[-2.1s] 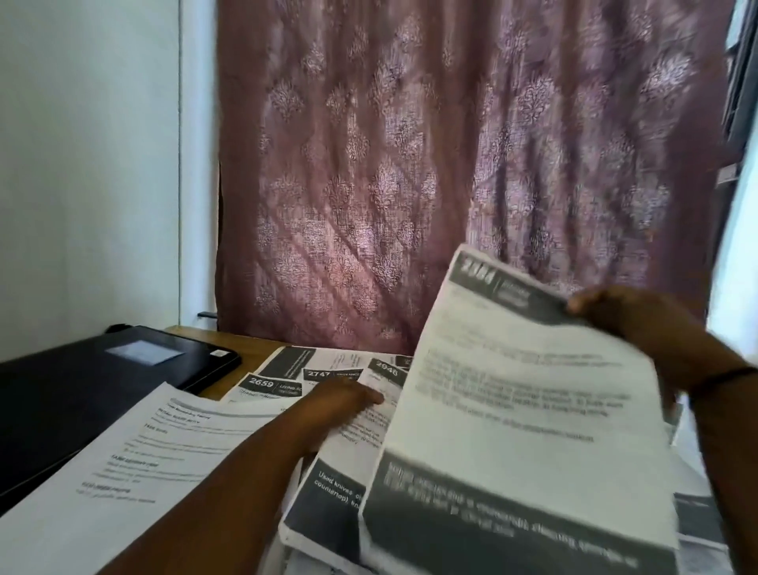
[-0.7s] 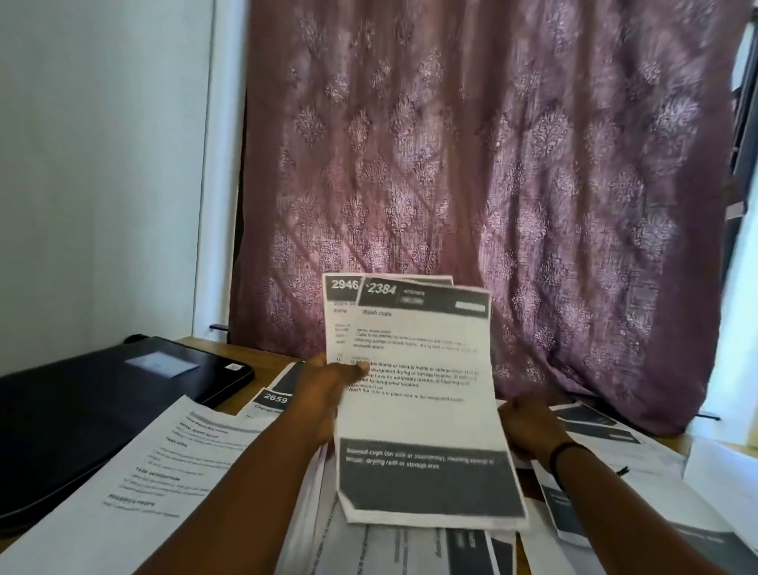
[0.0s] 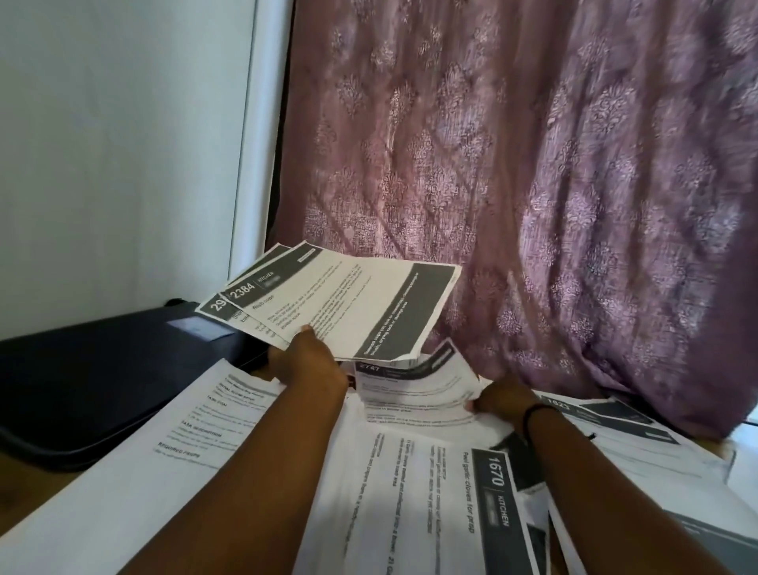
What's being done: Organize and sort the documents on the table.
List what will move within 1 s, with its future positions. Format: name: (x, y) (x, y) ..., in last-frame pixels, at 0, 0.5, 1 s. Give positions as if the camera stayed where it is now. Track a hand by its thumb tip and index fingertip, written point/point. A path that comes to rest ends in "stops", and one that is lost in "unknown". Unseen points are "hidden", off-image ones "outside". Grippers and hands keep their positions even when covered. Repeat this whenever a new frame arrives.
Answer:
printed sheet 2384: (346, 303) (449, 365) (400, 391)
printed sheet 2946: (235, 315) (344, 303) (389, 336)
printed sheet 2747: (420, 397) (721, 304) (501, 410)
left hand: (314, 324)/(298, 316) (392, 356)/(397, 342) (401, 368)/(413, 375)
right hand: (466, 407)/(484, 407) outside (531, 405)/(527, 397)

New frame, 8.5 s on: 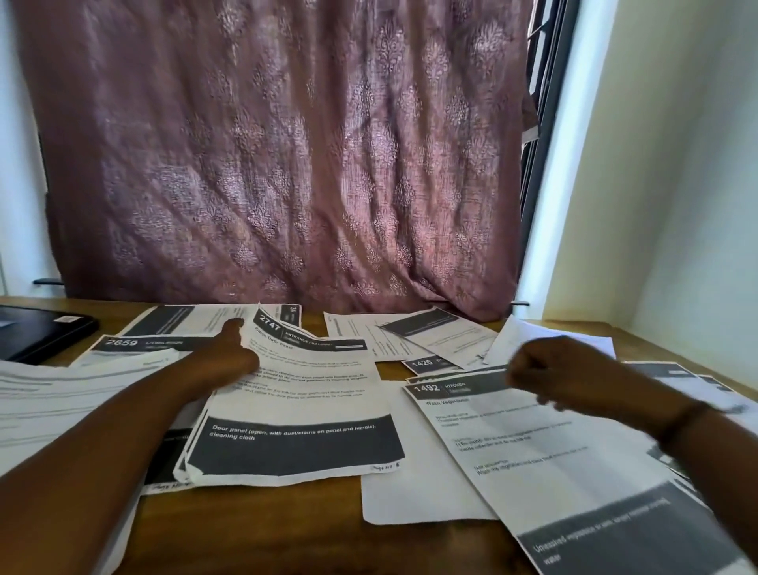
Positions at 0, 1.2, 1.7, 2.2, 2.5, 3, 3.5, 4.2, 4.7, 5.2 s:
printed sheet 2747: hidden (299, 403) (301, 402) (299, 402) (299, 402) (300, 405) (301, 412) (302, 414) (244, 420) (236, 434)
printed sheet 1426: (431, 365) (420, 268) (476, 304) (583, 374) (468, 451) (411, 396) stops
printed sheet 2762: (444, 336) (444, 336) (444, 336) (444, 336) (444, 336) (444, 336) (426, 318) (362, 271) (357, 414) (373, 413)

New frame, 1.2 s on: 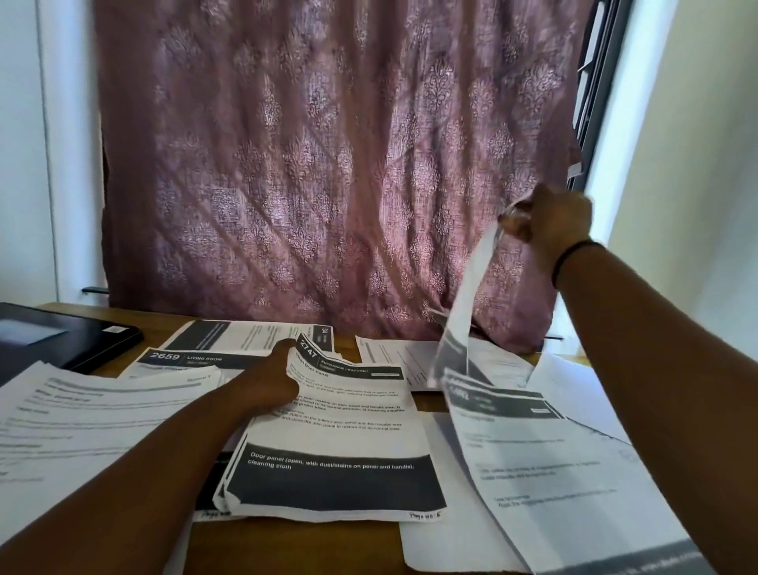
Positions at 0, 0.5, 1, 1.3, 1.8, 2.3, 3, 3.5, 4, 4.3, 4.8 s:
printed sheet 2747: (338, 433) (338, 432) (336, 431) (336, 431) (337, 435) (338, 442) (339, 445) (283, 447) (272, 461) (281, 450) hidden
printed sheet 1426: (468, 302) (535, 346) (673, 436) (538, 509) (489, 448) stops
printed sheet 2762: (497, 359) (497, 359) (497, 359) (497, 359) (497, 359) (471, 353) (411, 304) (397, 449) (409, 448) (403, 413) (353, 437)
left hand: (293, 386)/(298, 335) (289, 389)/(292, 337) (290, 392)/(293, 340) (291, 388)/(293, 337) (290, 387)/(294, 336) (289, 392)/(310, 369) (307, 376)/(307, 380) (278, 323)/(308, 358) (269, 395)/(291, 370) (282, 386)/(294, 380) (287, 391)/(294, 374)

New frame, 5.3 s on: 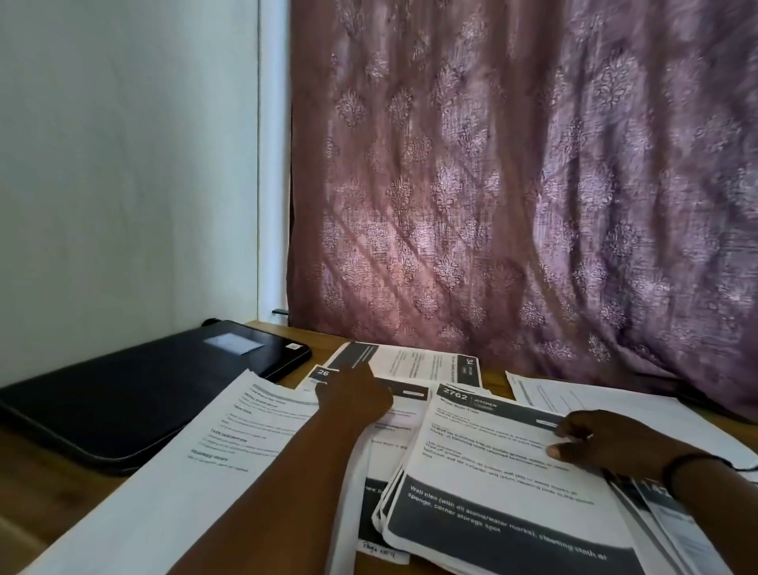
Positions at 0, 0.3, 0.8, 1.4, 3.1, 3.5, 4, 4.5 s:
printed sheet 2659: (385, 439) (397, 434) (357, 410) (326, 427) (596, 415) (571, 500) (596, 498) (569, 484)
left hand: (388, 383)/(369, 366) (388, 399)/(355, 382) (388, 377)/(351, 363) (346, 342)/(333, 343) (402, 339)/(410, 369) (433, 361)/(430, 382) (460, 422)/(445, 420) (465, 428)/(453, 408)
right hand: (539, 448)/(558, 440) (541, 449)/(553, 437) (453, 398)/(460, 380) (386, 397)/(408, 363) (659, 369)/(676, 395) (594, 413)/(612, 405) (539, 447)/(551, 419) (552, 393)/(563, 409)

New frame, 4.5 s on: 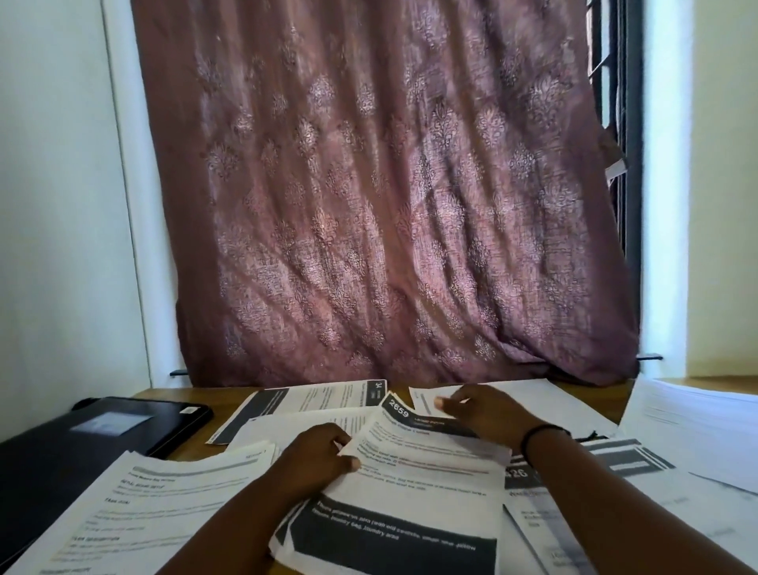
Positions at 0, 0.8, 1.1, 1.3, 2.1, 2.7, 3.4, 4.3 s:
printed sheet 2659: (409, 492) (233, 361) (218, 362) (207, 366) (298, 390) (361, 536) stops
white text sheet: (296, 427) (296, 427) (280, 464) (279, 472) (567, 231) (434, 399) (238, 463) outside
stack of white text sheets: (136, 510) (136, 510) (136, 510) (136, 510) (136, 510) (136, 510) (136, 510) outside
left hand: (364, 455)/(353, 439) (213, 390)/(206, 382) (220, 386)/(216, 381) (219, 385)/(218, 381) (281, 402)/(290, 400) (332, 381)/(352, 415) (177, 439)/(190, 425) outside/(98, 517)
right hand: (433, 403)/(450, 414) (429, 425)/(441, 426) (365, 501)/(368, 438) (362, 505)/(365, 449) (572, 368)/(591, 353) (508, 387)/(503, 383) (508, 410)/(528, 365) (474, 450)/(509, 452)

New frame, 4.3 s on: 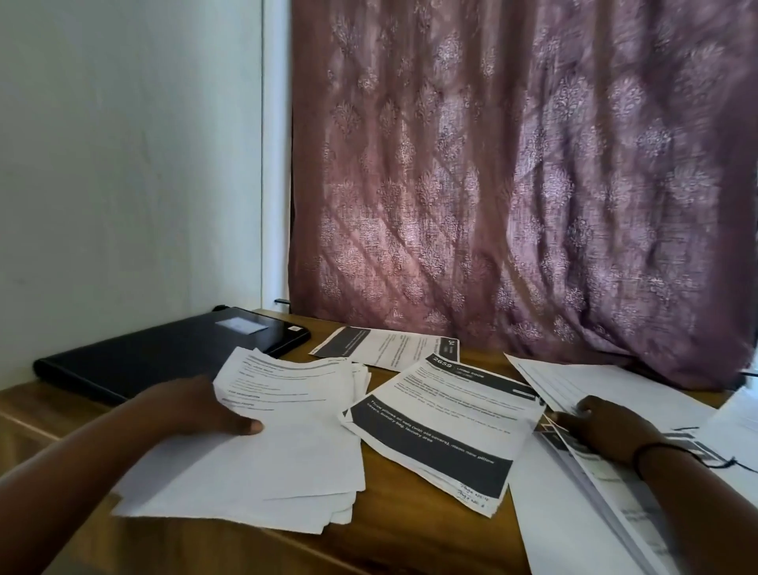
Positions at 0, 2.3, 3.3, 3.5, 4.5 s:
white text sheet: (604, 391) (358, 469) (345, 428) (274, 425) (241, 412)
stack of white text sheets: (261, 468) (268, 458) (332, 437) (274, 432) (240, 411)
left hand: (265, 422)/(251, 377) (330, 381)/(317, 350) (285, 394)/(293, 362) (236, 377)/(259, 352) (411, 365)/(395, 350)
right hand: (543, 407)/(577, 420) (286, 421)/(306, 422) (477, 372)/(480, 382) (432, 393)/(446, 387) (415, 401)/(436, 385)

